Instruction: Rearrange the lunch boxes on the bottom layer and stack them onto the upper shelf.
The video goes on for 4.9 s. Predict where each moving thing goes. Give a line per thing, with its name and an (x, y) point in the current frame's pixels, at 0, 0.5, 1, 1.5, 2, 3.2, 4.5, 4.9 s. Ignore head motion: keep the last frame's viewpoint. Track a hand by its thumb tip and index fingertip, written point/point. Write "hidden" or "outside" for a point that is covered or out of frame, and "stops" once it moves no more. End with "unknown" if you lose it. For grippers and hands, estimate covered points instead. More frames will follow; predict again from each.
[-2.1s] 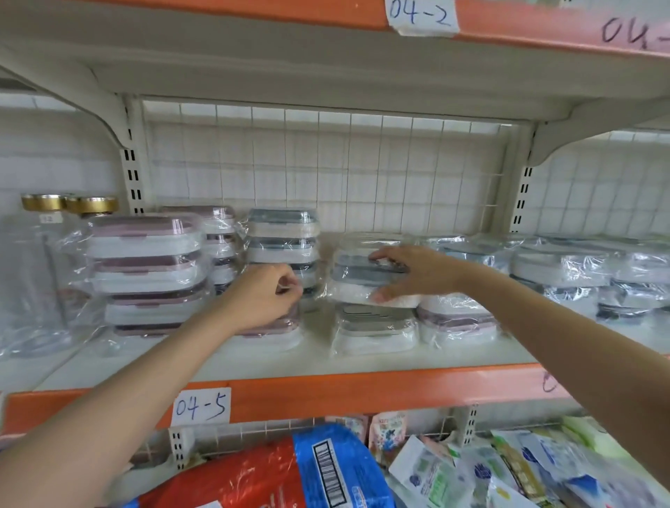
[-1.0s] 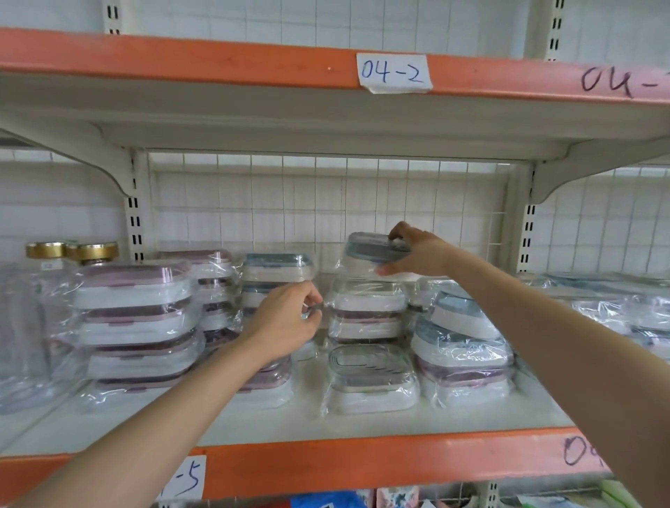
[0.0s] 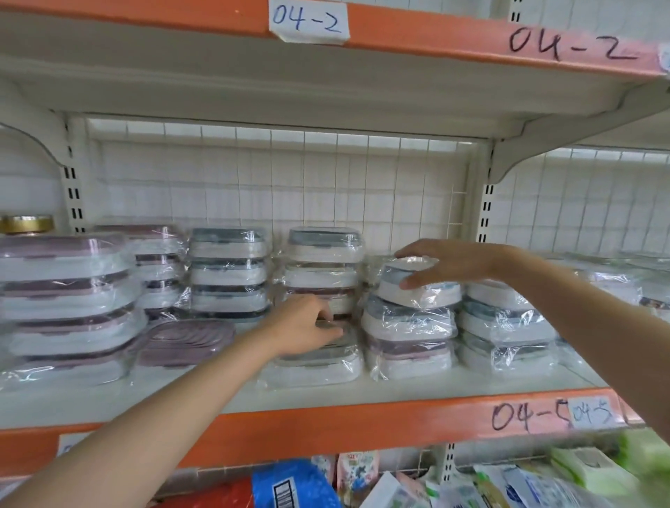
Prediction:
blue-lidded wrapped lunch box: (325, 246) (318, 245) (403, 241) (411, 245) stops
green-lidded wrapped lunch box: (312, 361) (312, 361) (312, 361) (312, 361) (312, 361) (312, 361) (312, 361) (299, 367)
green-lidded wrapped lunch box: (320, 275) (320, 275) (324, 269) (326, 227) (408, 219) (413, 220) stops
pink-lidded wrapped lunch box: (333, 302) (333, 302) (333, 302) (333, 302) (327, 299) (201, 323) (187, 330) (187, 330)
pink-lidded wrapped lunch box: (316, 323) (316, 323) (316, 323) (316, 323) (316, 323) (314, 313) (194, 284) (188, 289)
left hand: (345, 328)/(333, 326) (281, 295)/(283, 294) (323, 283)/(314, 247) (313, 218)/(306, 203) (318, 309)/(319, 287) (194, 332)/(212, 281) (128, 292)/(138, 269) (292, 351)/(292, 316)
right hand: (396, 283)/(388, 253) (324, 253)/(328, 219) (414, 235)/(417, 226) (338, 247)/(335, 205) (406, 233)/(418, 194) (306, 324)/(311, 290) (166, 280)/(184, 260) (329, 269)/(325, 262)

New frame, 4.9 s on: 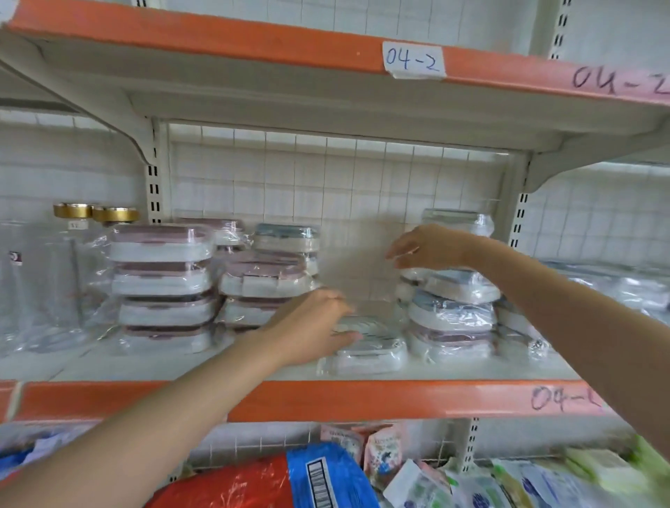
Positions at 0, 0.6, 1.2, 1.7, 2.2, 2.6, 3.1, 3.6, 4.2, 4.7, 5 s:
green-lidded wrapped lunch box: (364, 347) (363, 319) (367, 316) (370, 343) stops
blue-lidded wrapped lunch box: (461, 284) (465, 284) (462, 283) (464, 282) (434, 270) (362, 295) (365, 311) stops
blue-lidded wrapped lunch box: (452, 313) (452, 313) (452, 313) (452, 313) (452, 313) (452, 313) (452, 313) (382, 276) (362, 288) stops
pink-lidded wrapped lunch box: (451, 345) (451, 345) (451, 345) (451, 345) (451, 345) (451, 345) (451, 345) (451, 345) (451, 345) (425, 251) (296, 226)
left hand: (365, 331)/(359, 302) (372, 321)/(366, 299) (359, 317)/(365, 301) (372, 349)/(379, 314) (369, 351)/(368, 322) (354, 340)/(361, 323) (370, 340)/(347, 335) (370, 344)/(353, 334) (363, 330)/(355, 325) (364, 285)/(362, 283) (257, 262)/(258, 264)
right hand: (391, 263)/(384, 258) (467, 300)/(450, 264) (459, 297)/(450, 265) (455, 300)/(450, 268) (431, 276)/(434, 242) (362, 308)/(359, 279) (411, 293)/(405, 279) (376, 295)/(373, 253) (437, 320)/(422, 292) (422, 264)/(422, 229) (295, 237)/(303, 207)

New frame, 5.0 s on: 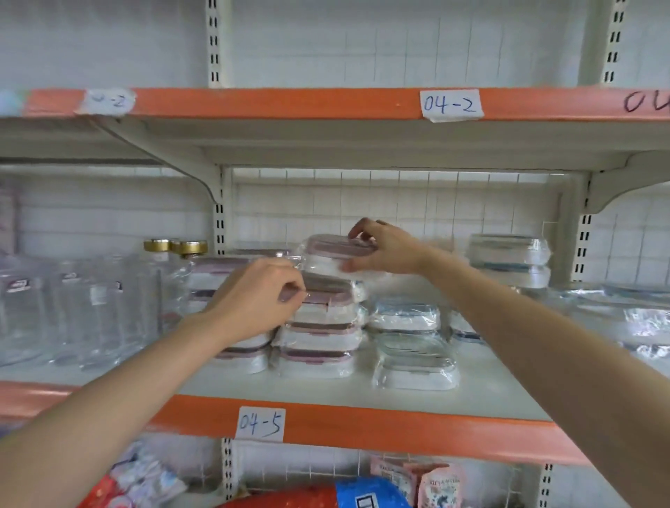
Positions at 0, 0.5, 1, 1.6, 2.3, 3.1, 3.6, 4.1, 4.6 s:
blue-lidded wrapped lunch box: (513, 275) (513, 275) (513, 275) (514, 270) (481, 250) (402, 288) stops
green-lidded wrapped lunch box: (508, 249) (508, 249) (521, 247) (495, 260) (422, 339) (419, 335) (419, 334) (407, 344) (407, 344)
pink-lidded wrapped lunch box: (340, 257) (308, 276) stops
green-lidded wrapped lunch box: (486, 297) (486, 297) (486, 297) (486, 297) (486, 297) (486, 297) (487, 260) (415, 312) (407, 309)
green-lidded wrapped lunch box: (466, 323) (466, 323) (466, 323) (466, 323) (466, 323) (466, 323) (466, 323) (466, 323) (479, 316)
left hand: (305, 291)/(306, 293) (363, 303)/(362, 304) (520, 262)/(507, 228) (502, 280)/(492, 231) (444, 351)/(420, 310) (439, 346)/(419, 309) (429, 343)/(415, 312) (419, 281)/(424, 280) (493, 336)/(482, 304)
right hand: (340, 267)/(347, 238) (402, 269)/(402, 250) (595, 274)/(585, 252) (540, 274)/(524, 250) (495, 255)/(507, 236) (465, 298)/(454, 265) (478, 274)/(475, 241) (435, 299)/(419, 283) (593, 288)/(571, 277)

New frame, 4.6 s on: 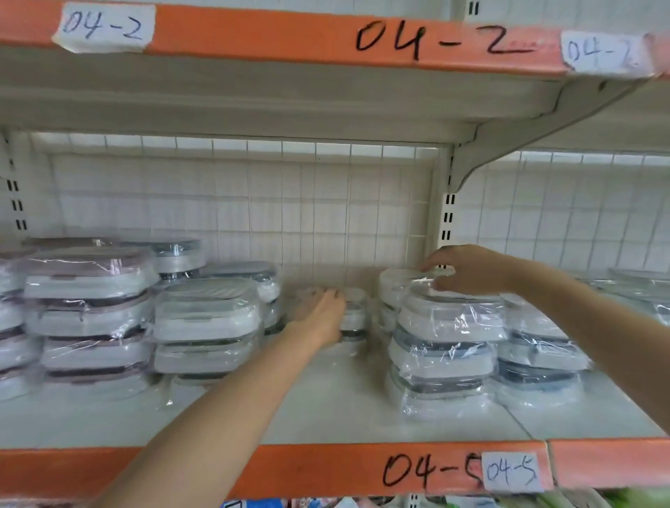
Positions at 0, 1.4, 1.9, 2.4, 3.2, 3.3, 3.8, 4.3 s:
green-lidded wrapped lunch box: (335, 309) (325, 372) stops
blue-lidded wrapped lunch box: (345, 341) (345, 341) (345, 341) (345, 341) (345, 325) (345, 315) (285, 253) (256, 258)
green-lidded wrapped lunch box: (404, 286) (404, 286) (404, 286) (404, 286) (410, 285) (412, 283) (414, 266) (387, 257)
gray-lidded wrapped lunch box: (450, 313) (431, 295) (460, 313) stops
left hand: (340, 332)/(338, 296) (304, 346)/(316, 332) (314, 336)/(323, 327) (331, 303)/(342, 302) (342, 335)/(338, 302) (354, 333)/(342, 287) (295, 266)/(292, 229) (256, 266)/(259, 238)
right hand: (429, 279)/(417, 266) (408, 319)/(395, 267) (451, 345)/(431, 298) (438, 272)/(436, 252) (425, 285)/(417, 266) (422, 286)/(420, 265) (412, 273)/(419, 248) (379, 262)/(384, 233)

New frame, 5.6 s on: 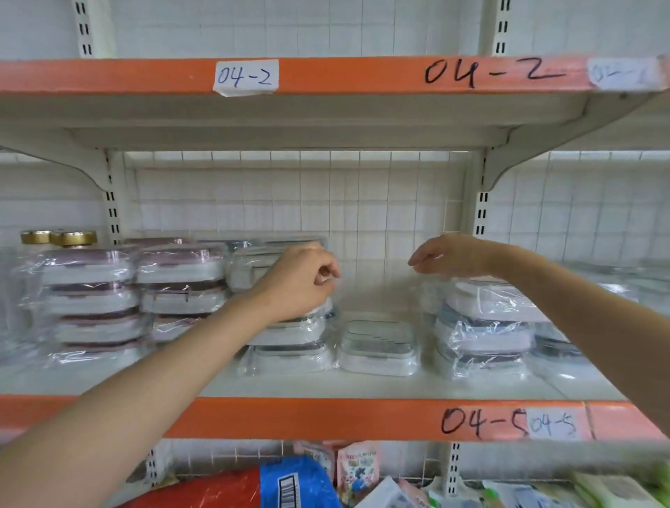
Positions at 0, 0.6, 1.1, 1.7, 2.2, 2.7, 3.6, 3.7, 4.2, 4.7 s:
green-lidded wrapped lunch box: (378, 347) (388, 342) (382, 319) hidden hidden (393, 314) stops
gray-lidded wrapped lunch box: (494, 300) (492, 298) (491, 298) (489, 268) (387, 349) (389, 351) (389, 356) stops
blue-lidded wrapped lunch box: (483, 333) (483, 333) (483, 333) (483, 333) (483, 333) (493, 329) (506, 329) (501, 305) stops
green-lidded wrapped lunch box: (454, 291) (454, 291) (454, 291) (454, 291) (454, 291) (454, 291) (454, 291) (454, 291) (454, 291) (393, 295)
left hand: (333, 279)/(338, 278) (382, 350)/(379, 337) (386, 325)/(383, 310) (432, 304)/(413, 278) (368, 308)/(380, 300) (402, 362)/(396, 331) (399, 364)/(392, 340) (408, 344)/(391, 340) (388, 262)/(399, 255) (371, 257)/(380, 257)
right hand: (412, 267)/(404, 267) (506, 321)/(490, 279) (509, 317)/(493, 281) (488, 281)/(488, 243) (389, 363)/(381, 323) (508, 353)/(475, 303) (498, 353)/(474, 306) (498, 341)/(474, 302) (465, 304)/(446, 270) (389, 305)/(383, 276)

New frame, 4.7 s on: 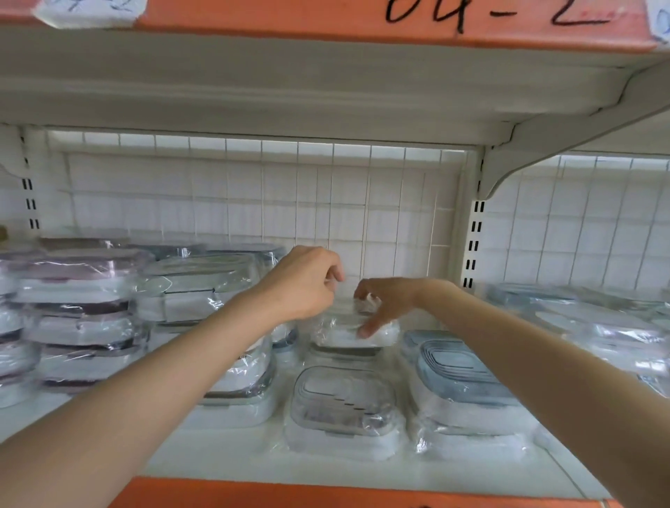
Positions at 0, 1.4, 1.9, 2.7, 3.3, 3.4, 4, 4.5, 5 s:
green-lidded wrapped lunch box: (469, 439) (480, 421) (360, 293) (369, 307) stops
gray-lidded wrapped lunch box: (617, 353) (617, 353) (617, 353) (617, 353) (493, 357) (464, 366) (335, 375) stops
blue-lidded wrapped lunch box: (594, 386) (594, 386) (594, 386) (594, 386) (594, 386) (593, 386) (589, 382) (586, 378) (579, 360)
left hand: (330, 277)/(343, 276) (475, 451)/(446, 378) (364, 301)/(357, 257) (467, 304)/(472, 281) (380, 317)/(387, 301) (360, 310)/(373, 300) (349, 315)/(358, 311) (606, 383)/(562, 320) (585, 384)/(547, 325)
right hand: (354, 335)/(353, 296) (507, 313)/(471, 297) (493, 309)/(466, 302) (592, 303)/(576, 272) (504, 394)/(483, 308) (455, 406)/(441, 322) (405, 359)/(386, 314) (636, 330)/(604, 327) (620, 332)/(585, 324)

